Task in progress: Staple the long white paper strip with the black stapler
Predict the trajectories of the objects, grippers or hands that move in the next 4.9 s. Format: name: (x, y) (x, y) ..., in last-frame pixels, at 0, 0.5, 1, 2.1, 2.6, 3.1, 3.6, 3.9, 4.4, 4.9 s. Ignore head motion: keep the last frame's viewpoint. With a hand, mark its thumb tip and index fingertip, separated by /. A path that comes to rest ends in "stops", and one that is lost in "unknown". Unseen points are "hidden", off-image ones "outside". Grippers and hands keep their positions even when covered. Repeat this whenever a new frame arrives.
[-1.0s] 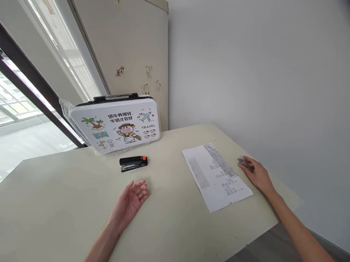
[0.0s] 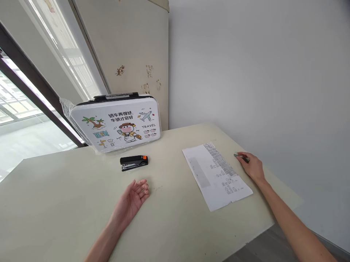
small bunch of silver staple strips: (241, 156) (241, 157) (243, 160) (242, 152) (241, 153) (164, 206) (118, 243) outside hidden hidden
left hand: (139, 180)/(145, 181) (140, 180)/(145, 181) (140, 180)/(146, 181) (140, 180)/(145, 181) (139, 181)/(146, 181) (163, 191)/(169, 189) (118, 228)/(118, 231) unknown
right hand: (237, 156)/(238, 154) (239, 156)/(238, 155) (241, 160)/(244, 158) (239, 151)/(239, 148) (234, 151)/(234, 149) (169, 208)/(161, 202) (167, 229)/(165, 226) outside unknown

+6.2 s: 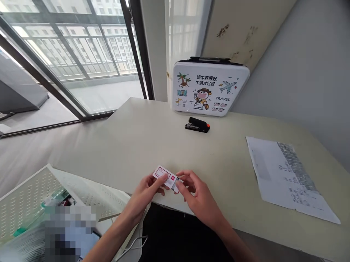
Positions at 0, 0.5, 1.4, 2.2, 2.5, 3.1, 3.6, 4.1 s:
red and white staple box: (167, 178) (183, 164) (187, 165) stops
left hand: (169, 174)/(171, 181) (179, 171)/(176, 170) (185, 172)/(181, 169) (186, 170)/(181, 171) stops
right hand: (177, 181)/(175, 178) (194, 176)/(191, 176) (192, 167)/(189, 168) (196, 161)/(193, 160) (194, 162)/(190, 163) (193, 166)/(191, 169) (198, 161)/(195, 166) (199, 164)/(197, 164)

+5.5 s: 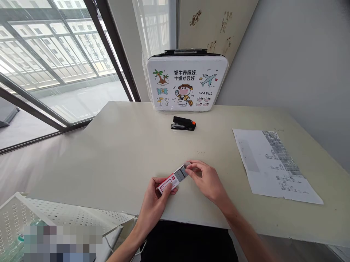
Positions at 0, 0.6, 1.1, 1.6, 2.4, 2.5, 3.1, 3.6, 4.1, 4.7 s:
red and white staple box: (170, 182) (168, 181) (167, 181) (166, 183) (167, 185) (167, 185) (168, 186) (166, 185) (160, 193) (152, 218)
silver staple strip: hidden (187, 166) (198, 156) (205, 155) stops
silver staple strip: hidden hidden hidden hidden (191, 167) (193, 166) hidden hidden (195, 154) (195, 154)
silver staple strip: hidden hidden hidden hidden hidden hidden (185, 167) (195, 159) (199, 150) (199, 150)
left hand: (172, 181)/(169, 182) (171, 179)/(167, 180) (171, 180)/(170, 174) (169, 184)/(169, 177) (171, 186)/(170, 179) (170, 185)/(170, 178) (171, 186)/(172, 179) (168, 185)/(169, 178) (161, 194)/(163, 185) (152, 222)/(155, 199)
right hand: (187, 169)/(186, 172) (189, 163)/(188, 166) (198, 153)/(198, 156) (183, 175)/(181, 172) (190, 168)/(188, 169) (191, 167)/(189, 168) (185, 168)/(185, 169) (196, 159)/(196, 161) (180, 179)/(180, 178) (163, 200)/(164, 191)

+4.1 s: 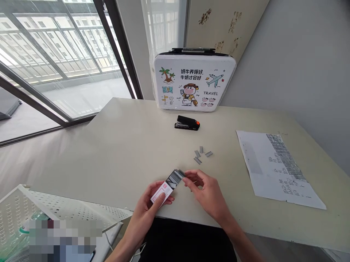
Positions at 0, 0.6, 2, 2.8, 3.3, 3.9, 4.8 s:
long white printed paper: (276, 168) (276, 168) (276, 168) (276, 168) (273, 164) (250, 167) (182, 174)
red and white staple box: (164, 191) (155, 214) (98, 253) (100, 253) hidden hidden hidden
silver staple strip: (209, 154) (209, 154) (209, 154) (209, 154) (209, 154) (193, 145) (172, 132)
left hand: (165, 191)/(167, 183) (156, 218)/(158, 197) (98, 257)/(99, 251) (149, 180)/(150, 182) (175, 144)/(168, 149) (203, 154)/(211, 149) (172, 134)/(174, 128)
right hand: (184, 178)/(184, 177) (168, 197)/(168, 189) (165, 250)/(160, 253) (229, 183)/(224, 183) (248, 161)/(247, 150) (221, 167)/(226, 152) (193, 185)/(195, 164)

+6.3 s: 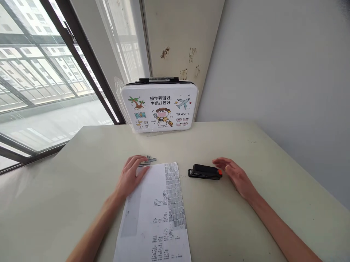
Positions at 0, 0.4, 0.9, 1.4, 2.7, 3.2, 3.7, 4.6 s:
black stapler with orange button: (205, 172) (205, 172) (205, 172) (205, 172) (209, 176) (214, 177) stops
silver staple strip: (142, 164) (142, 164) (142, 164) (142, 164) (142, 164) (142, 164) (141, 164) (187, 175)
left hand: (149, 167)/(150, 160) (186, 189)/(190, 179) (188, 186)/(192, 176) (187, 184)/(191, 176) (198, 180)/(197, 177) (177, 174)/(177, 168) (141, 165)/(139, 163) (185, 176)/(187, 174)
right hand: (225, 167)/(216, 162) (250, 156)/(237, 158) (232, 184)/(232, 168) (291, 135)/(273, 130) (215, 179)/(211, 171) (219, 179)/(217, 175) stops

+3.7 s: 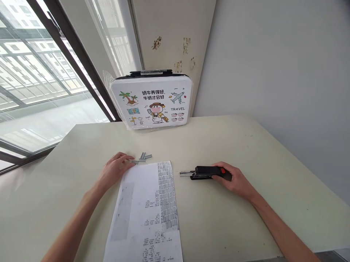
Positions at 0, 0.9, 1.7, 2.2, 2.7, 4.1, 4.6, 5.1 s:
black stapler with orange button: (208, 172) (208, 172) (208, 171) (208, 171) (207, 173) (208, 176) (218, 186) (204, 192)
long white printed paper: (145, 211) (145, 211) (145, 211) (145, 211) (145, 211) (157, 205) (173, 191) (175, 191)
silver staple strip: (135, 162) (180, 171) (187, 172) (187, 174) hidden hidden hidden hidden
left hand: (135, 163)/(134, 161) (180, 172)/(181, 170) (184, 173)/(186, 172) (182, 177)/(183, 175) (198, 177)/(194, 170) (156, 251)/(186, 220) (173, 226)/(204, 212) (194, 228)/(202, 205)
right hand: (213, 175)/(212, 170) (213, 175)/(212, 170) (213, 174)/(212, 170) (213, 174)/(211, 168) (212, 175)/(210, 170) (213, 178)/(210, 173) (221, 190)/(216, 184) (193, 175)/(187, 167)

